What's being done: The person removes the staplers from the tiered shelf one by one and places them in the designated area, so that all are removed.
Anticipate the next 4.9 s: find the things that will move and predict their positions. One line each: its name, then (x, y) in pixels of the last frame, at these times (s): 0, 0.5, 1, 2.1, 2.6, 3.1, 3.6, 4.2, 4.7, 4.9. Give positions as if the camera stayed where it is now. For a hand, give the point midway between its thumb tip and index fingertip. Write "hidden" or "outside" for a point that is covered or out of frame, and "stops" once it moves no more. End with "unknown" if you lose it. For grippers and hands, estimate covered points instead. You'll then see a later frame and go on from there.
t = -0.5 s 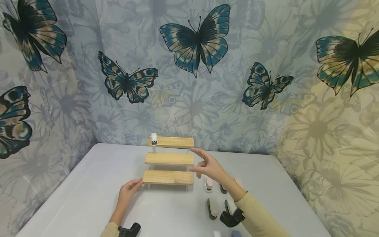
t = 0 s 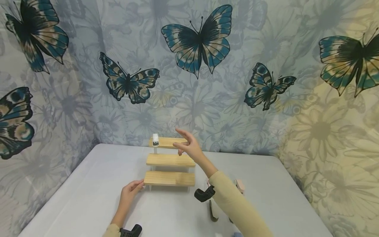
white mini stapler: (156, 140) (156, 140) (156, 140) (155, 138) (155, 138) (155, 140) (154, 141) (161, 147) (167, 151) (171, 153)
right hand: (181, 138) (164, 138) (163, 141) (159, 138) (160, 140) (158, 138) (157, 141) (164, 146) (170, 150) (174, 153)

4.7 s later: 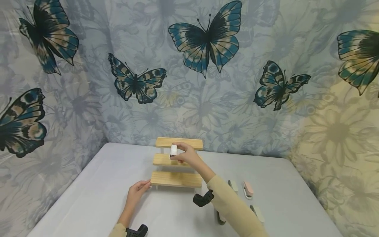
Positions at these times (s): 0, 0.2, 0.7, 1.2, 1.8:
white mini stapler: (174, 151) (177, 154) (197, 167) (223, 182) hidden
right hand: (176, 151) (180, 154) (201, 167) (228, 182) unknown

